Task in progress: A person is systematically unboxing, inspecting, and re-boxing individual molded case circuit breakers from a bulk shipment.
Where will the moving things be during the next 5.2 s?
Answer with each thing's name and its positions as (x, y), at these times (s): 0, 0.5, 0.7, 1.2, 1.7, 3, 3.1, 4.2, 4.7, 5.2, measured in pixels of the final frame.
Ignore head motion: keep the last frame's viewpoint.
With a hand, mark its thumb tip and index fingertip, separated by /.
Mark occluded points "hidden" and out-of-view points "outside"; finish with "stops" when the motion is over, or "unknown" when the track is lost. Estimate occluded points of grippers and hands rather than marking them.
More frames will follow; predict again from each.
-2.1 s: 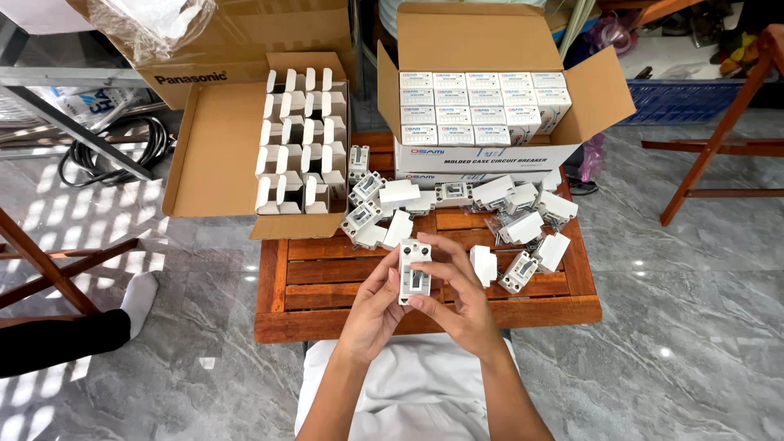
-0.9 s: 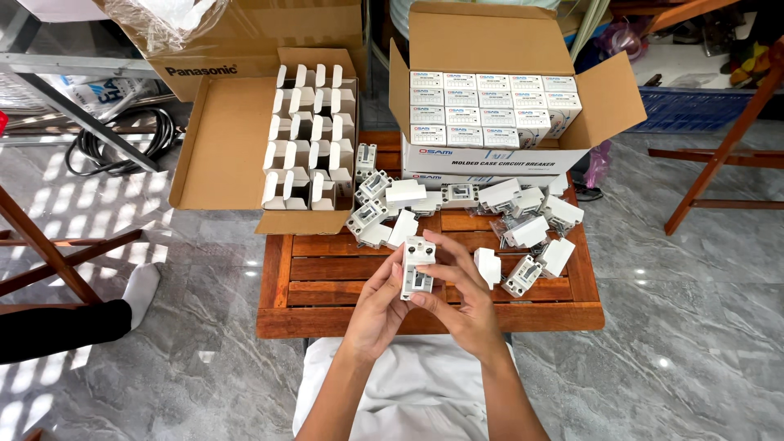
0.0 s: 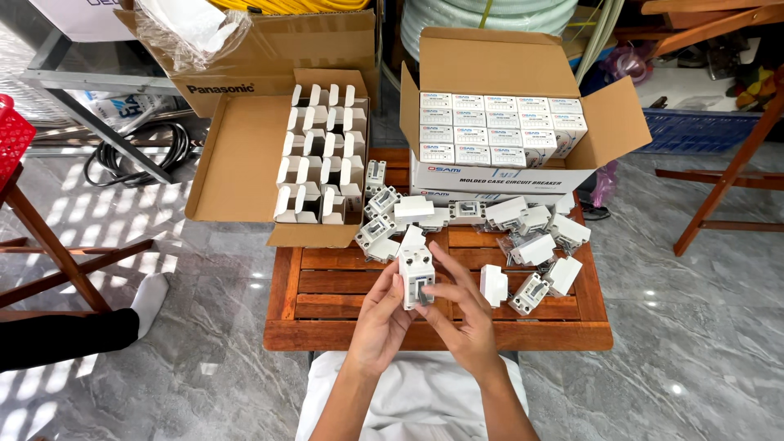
white circuit breaker: (418, 277) (407, 274) (411, 273) (413, 264) (413, 265) (428, 277) (428, 279) (428, 283) (426, 284) (427, 290)
left hand: (398, 279)/(409, 259) (389, 278)/(393, 253) (392, 278)/(397, 252) (401, 283)/(394, 245) (400, 283)/(395, 247) (433, 315)/(410, 257) (435, 317)/(409, 257) (430, 316)/(409, 263) (424, 321)/(410, 279) (432, 322)/(414, 272)
right hand: (419, 305)/(422, 291) (418, 304)/(419, 282) (429, 296)/(424, 284) (446, 270)/(440, 258) (430, 284)/(433, 258) (446, 280)/(433, 254) (449, 282)/(437, 254) (447, 287)/(437, 263) (445, 296)/(434, 267) (444, 288)/(429, 273)

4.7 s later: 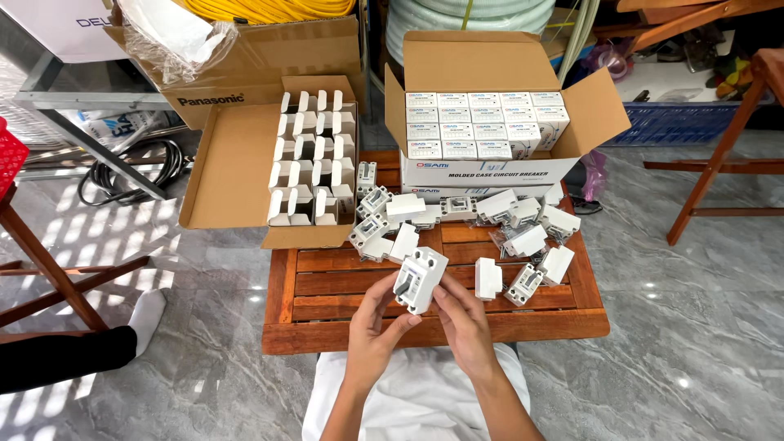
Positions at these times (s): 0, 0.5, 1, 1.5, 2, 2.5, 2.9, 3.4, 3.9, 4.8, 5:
white circuit breaker: (419, 279) (420, 285) (421, 282) (422, 287) (412, 286) (413, 286) (417, 293) (428, 296) (453, 299) (424, 278) (420, 279)
small white product box: (326, 208) (326, 208) (326, 208) (326, 208) (326, 208) (326, 208) (326, 208) (326, 208) (330, 205) (403, 289) (399, 284)
left hand: (419, 316)/(402, 274) (426, 315)/(405, 266) (416, 308)/(409, 269) (415, 310)/(404, 266) (403, 306)/(398, 280) (410, 307)/(402, 283) (413, 316)/(408, 288) (351, 251)/(346, 227) (350, 221)/(328, 205) (396, 298)/(405, 280) (393, 296)/(402, 274)
right hand: (438, 290)/(427, 263) (438, 283)/(422, 269) (440, 280)/(424, 261) (430, 307)/(430, 268) (412, 309)/(408, 262) (414, 302)/(415, 272) (418, 301)/(421, 281) (433, 294)/(430, 275) (453, 301)/(452, 276) (438, 284)/(434, 262) (433, 286)/(432, 267)

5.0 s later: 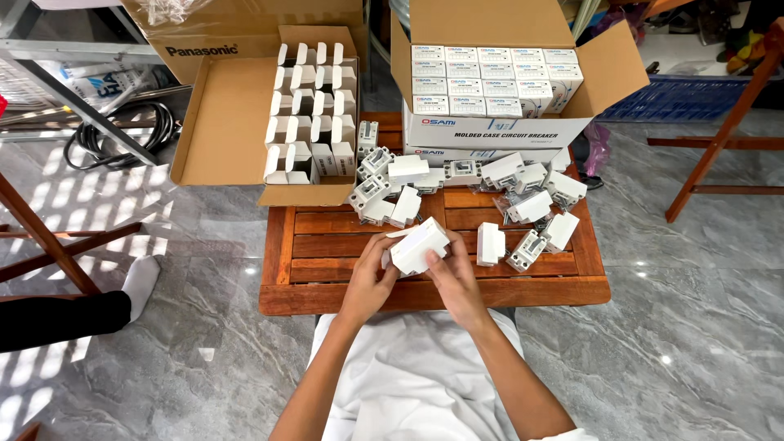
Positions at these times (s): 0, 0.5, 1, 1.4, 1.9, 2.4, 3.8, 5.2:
white circuit breaker: (419, 246) (409, 250) (401, 255) (396, 257) (398, 259) (404, 261) (401, 260) (405, 256)
small white product box: (397, 251) (399, 264) (402, 257) (402, 256) (405, 257) (412, 260) stops
left hand: (391, 264)/(400, 242) (399, 268)/(399, 227) (408, 278)/(407, 241) (410, 277)/(408, 244) (410, 276)/(406, 240) (403, 268)/(407, 238) (405, 273)/(396, 250) (433, 267)/(401, 238)
right hand: (432, 253)/(432, 234) (410, 268)/(409, 238) (408, 271)/(404, 243) (411, 270)/(409, 244) (413, 271)/(420, 264) (414, 275)/(427, 246) (454, 246)/(460, 228) (434, 252)/(432, 246)

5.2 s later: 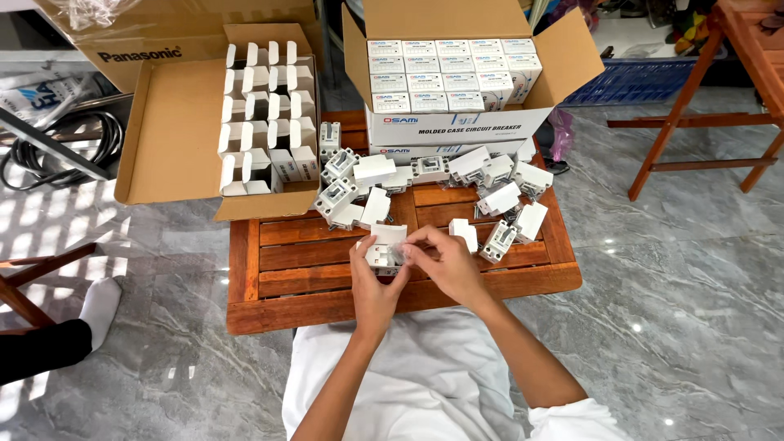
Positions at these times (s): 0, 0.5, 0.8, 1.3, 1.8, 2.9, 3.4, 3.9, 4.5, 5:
small white product box: (386, 255) (387, 255) (388, 255) (388, 255) (387, 253) (386, 257) (384, 254) (539, 112) (498, 99) (497, 88)
left hand: (408, 265)/(373, 238) (410, 268)/(373, 236) (408, 271)/(372, 238) (395, 273)/(373, 250) (387, 269)/(381, 256) (381, 270)/(384, 256) (374, 277)/(366, 234) (394, 248)/(386, 214) (421, 142)/(429, 103) (325, 170)/(317, 156)
right hand: (407, 250)/(405, 244) (405, 259)/(409, 263) (383, 280)/(406, 260) (400, 270)/(401, 252) (400, 270)/(396, 258) (398, 265)/(390, 256) (367, 274)/(389, 249) (530, 116)/(578, 91) (479, 100)/(506, 90) (481, 106)/(504, 94)

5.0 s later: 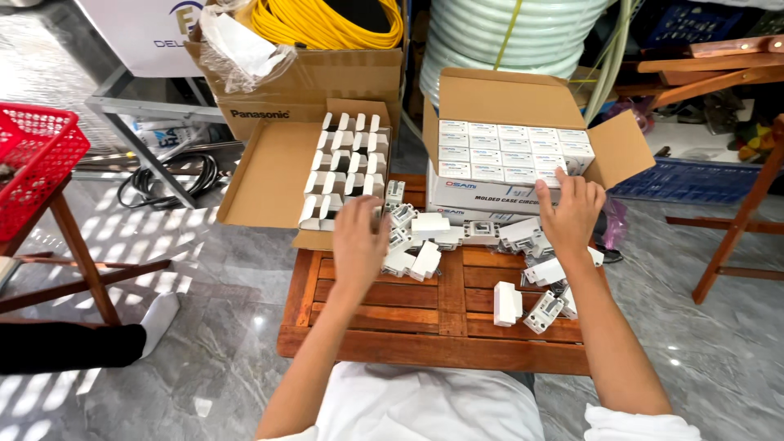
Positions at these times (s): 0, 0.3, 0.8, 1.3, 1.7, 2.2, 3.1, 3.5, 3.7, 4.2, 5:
white circuit breaker: (397, 239) (397, 239) (397, 239) (391, 264) (400, 282) (411, 284) (411, 282) (414, 284) (414, 282) (405, 279) (404, 273)
left hand: (390, 216)/(386, 203) (327, 229)/(320, 218) (391, 275)/(392, 269) (396, 278)/(381, 265) (401, 292)/(399, 295) (403, 284)/(404, 267) (398, 283)/(402, 266) (400, 285)/(403, 268) (401, 283)/(404, 266) (391, 278)/(396, 263) (391, 274)/(394, 258)
right hand: (534, 180)/(556, 173) (537, 183)/(555, 173) (420, 257)/(422, 238) (407, 267)/(405, 252) (405, 293)/(403, 274) (412, 299)/(420, 273) (414, 291)/(418, 266) (421, 289)/(420, 269) (419, 289)/(421, 270) (411, 284)/(411, 261) (402, 287)/(404, 263)

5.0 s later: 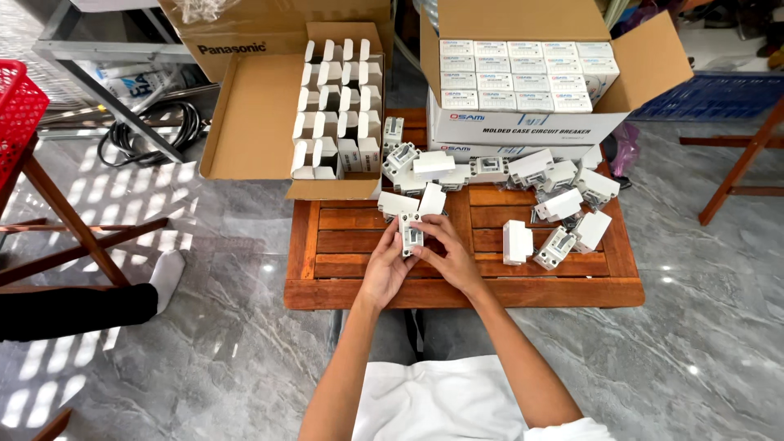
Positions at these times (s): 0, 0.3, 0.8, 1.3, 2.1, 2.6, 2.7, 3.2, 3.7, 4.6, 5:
white circuit breaker: (412, 234) (412, 235) (414, 238) (414, 242) (424, 281) (423, 289) (424, 288) (421, 283) (432, 281) (432, 281) (444, 295)
left hand: (397, 234)/(400, 216) (397, 229)/(406, 216) (402, 233)/(411, 221) (399, 235)/(409, 220) (404, 283)/(413, 253) (403, 294)/(415, 260) (404, 294)/(414, 260) (407, 297)/(405, 273) (410, 297)/(410, 264) (435, 315)/(416, 273) (445, 321)/(432, 293)
right hand: (410, 250)/(411, 223) (410, 252)/(410, 224) (415, 259)/(414, 233) (422, 262)/(434, 226) (437, 310)/(442, 275) (430, 331)/(440, 289) (428, 330)/(440, 288) (429, 328)/(460, 277) (437, 320)/(460, 274) (446, 316)/(450, 272) (456, 320)/(461, 266)

